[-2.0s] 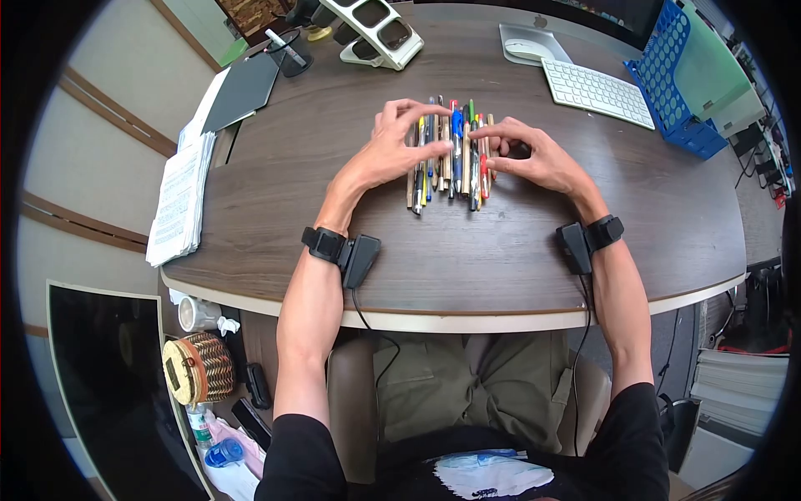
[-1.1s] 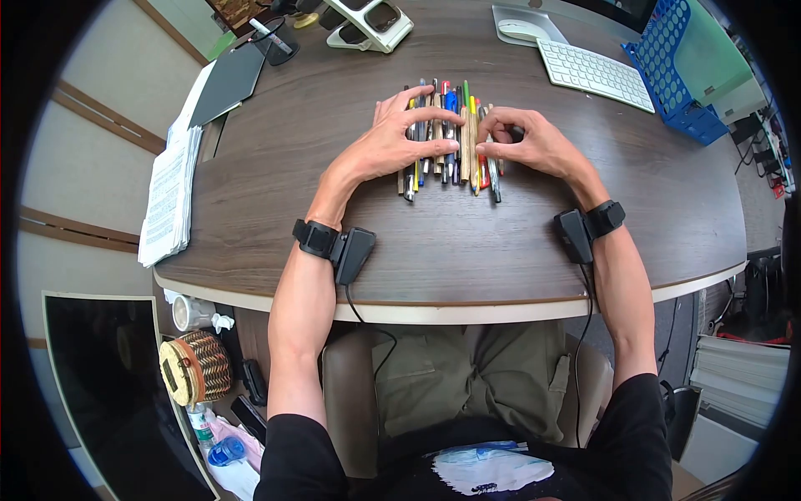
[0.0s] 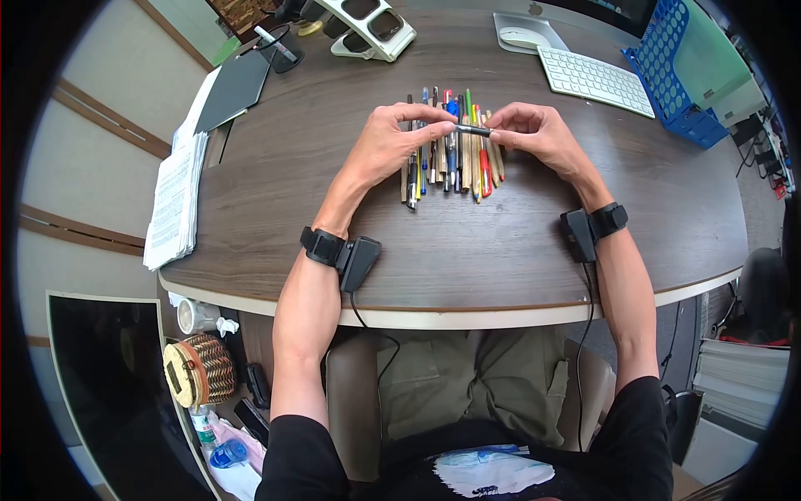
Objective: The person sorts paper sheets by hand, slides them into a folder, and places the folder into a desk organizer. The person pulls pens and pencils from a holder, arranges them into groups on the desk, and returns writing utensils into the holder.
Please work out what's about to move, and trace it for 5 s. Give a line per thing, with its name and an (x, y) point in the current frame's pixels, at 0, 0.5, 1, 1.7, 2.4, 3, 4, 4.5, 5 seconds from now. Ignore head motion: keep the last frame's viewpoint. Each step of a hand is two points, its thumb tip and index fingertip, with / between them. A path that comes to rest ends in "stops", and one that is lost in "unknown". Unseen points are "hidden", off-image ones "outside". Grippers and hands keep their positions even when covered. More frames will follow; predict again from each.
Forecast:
black and clear gel pen: (491, 133) (477, 116) (473, 103) (534, 91) (557, 86) stops
red gel pen: (484, 158) (484, 158) (484, 158) (484, 158) (484, 158) (491, 152) (504, 154) (514, 149) (527, 110)
wooden pencil with red tip: (498, 155) (498, 155) (498, 155) (498, 155) (498, 155) (498, 155) (514, 161) (509, 153) (516, 143)
plain wooden pencil: (492, 159) (492, 159) (492, 159) (492, 159) (492, 159) (492, 159) (509, 165) (503, 154) (503, 155)
left hand: (449, 129)/(451, 122) (440, 116)/(438, 100) (424, 100)/(418, 86) (431, 118)/(431, 109) stops
right hand: (493, 135)/(489, 128) (499, 130)/(495, 122) (506, 122)/(503, 119) (539, 109)/(546, 109) (489, 143)/(489, 120) (494, 146)/(489, 130) (489, 149)/(503, 144) (505, 140)/(503, 132) (526, 110)/(524, 100)

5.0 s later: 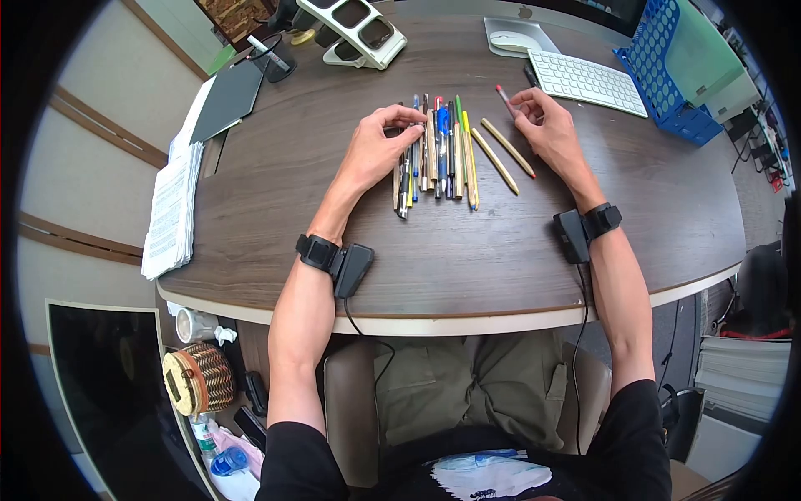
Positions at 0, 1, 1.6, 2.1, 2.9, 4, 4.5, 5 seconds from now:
red gel pen: (516, 115) (538, 99) (536, 94) (522, 92) stops
wooden pencil with red tip: (508, 148) (508, 148) (508, 148) (508, 148) (500, 156) (507, 148) (501, 163) (496, 166)
right hand: (516, 114)/(514, 105) (541, 118)/(539, 105) (540, 113)/(540, 102) (506, 124)/(519, 131) (490, 154)/(514, 156) (492, 144)/(502, 137) (488, 149)/(490, 143) (482, 151)/(478, 139)

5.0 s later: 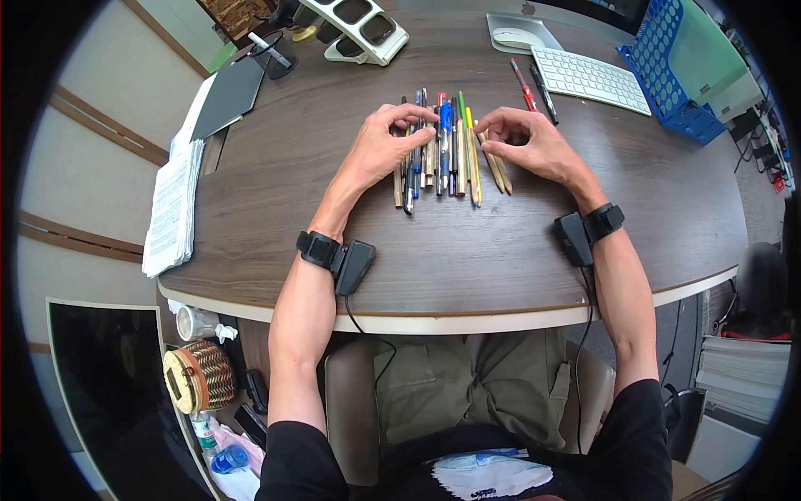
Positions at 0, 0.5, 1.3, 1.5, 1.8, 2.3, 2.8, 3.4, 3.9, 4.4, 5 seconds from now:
green pencil: (463, 121) (463, 121) (463, 121) (463, 121) (470, 138) (471, 137) (475, 143) stops
wooden pencil with clear cap: hidden hidden (463, 153) (463, 153) (463, 153) (463, 153) (463, 153) (464, 156) (463, 155) (462, 166) (464, 179)
right hand: (485, 148)/(481, 135) (476, 165)/(462, 146) (479, 155)/(482, 148) (480, 154)/(483, 148) (483, 151)/(479, 145) (478, 157)/(470, 142) (472, 171)/(465, 131) (472, 163)/(467, 130) (470, 161)/(467, 123) (468, 161)/(468, 131) (464, 188)/(469, 140)

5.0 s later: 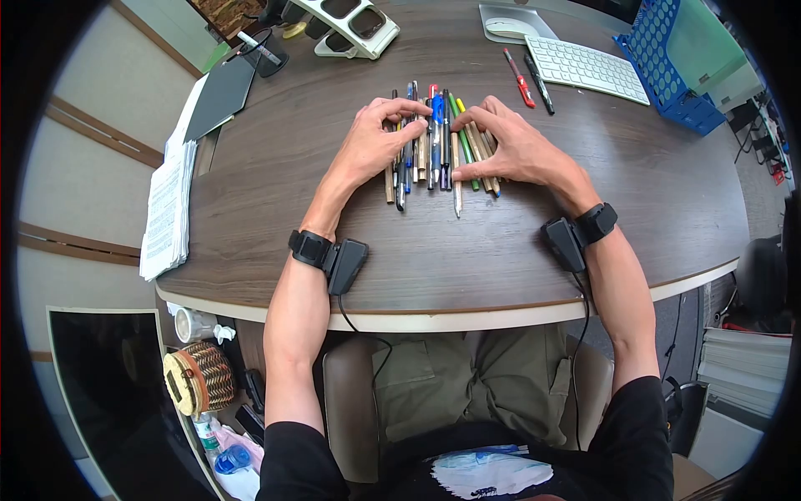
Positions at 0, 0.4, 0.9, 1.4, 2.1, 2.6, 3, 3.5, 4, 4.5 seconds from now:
wooden pencil with clear cap: (457, 173) (458, 173) (456, 174) (453, 191) (466, 151) (491, 143) (493, 147) (502, 147) hidden hidden
right hand: (457, 182)/(462, 133) (462, 191)/(461, 134) (462, 193)/(462, 135) (466, 189)/(466, 151) (482, 113)/(486, 120) (492, 98)/(497, 92) (471, 147)/(471, 115) (481, 147)/(480, 120) (486, 138)/(482, 116) (489, 134)/(488, 121)

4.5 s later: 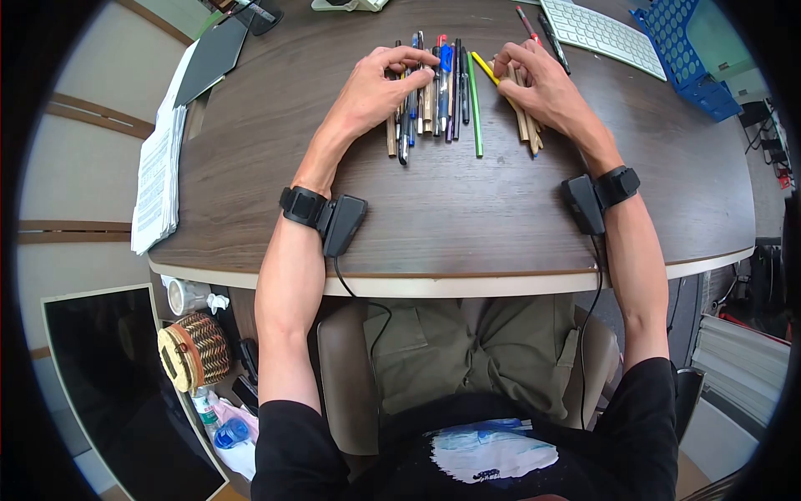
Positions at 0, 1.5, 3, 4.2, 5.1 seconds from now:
yellow pen: (499, 84) (481, 108) (479, 122) stops
blue capped gel pen: (444, 89) (444, 89) (471, 88) (483, 86) (482, 87)
bunch of wooden pencils: hidden (420, 93) (420, 93) (425, 87) (404, 70)
left hand: (432, 76)/(434, 64) (404, 78)/(413, 67) (418, 78)/(414, 62) (450, 97)/(408, 69) (423, 69)/(384, 75)
right hand: (502, 87)/(501, 74) (481, 96)/(488, 81) (489, 88)/(488, 69) (502, 70)/(500, 60) (503, 69)/(501, 62)

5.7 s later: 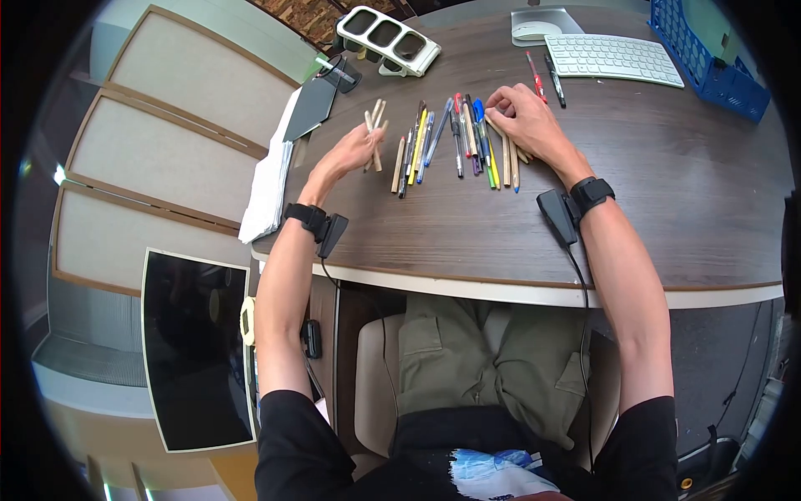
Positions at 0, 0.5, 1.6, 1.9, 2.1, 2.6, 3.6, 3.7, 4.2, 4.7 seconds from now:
bunch of wooden pencils: (376, 132) (378, 152) hidden hidden hidden (373, 157) stops
short wooden pencil: (419, 144) (419, 144) (421, 145) (421, 144) (420, 143) (383, 154) hidden hidden (379, 166) (379, 166)
clear pen with black grip: (408, 157) (408, 157) (403, 161) (399, 171) (389, 176) (392, 160) (392, 160) (445, 154) hidden hidden
left hand: (383, 131)/(379, 143) (387, 153)/(365, 142) (423, 154)/(415, 144) (426, 147)/(411, 144) (422, 145)/(408, 144) (385, 154)/(374, 154) (428, 148)/(416, 144) (437, 145)/(424, 141) (493, 138)/(491, 118) (487, 138)/(483, 123)

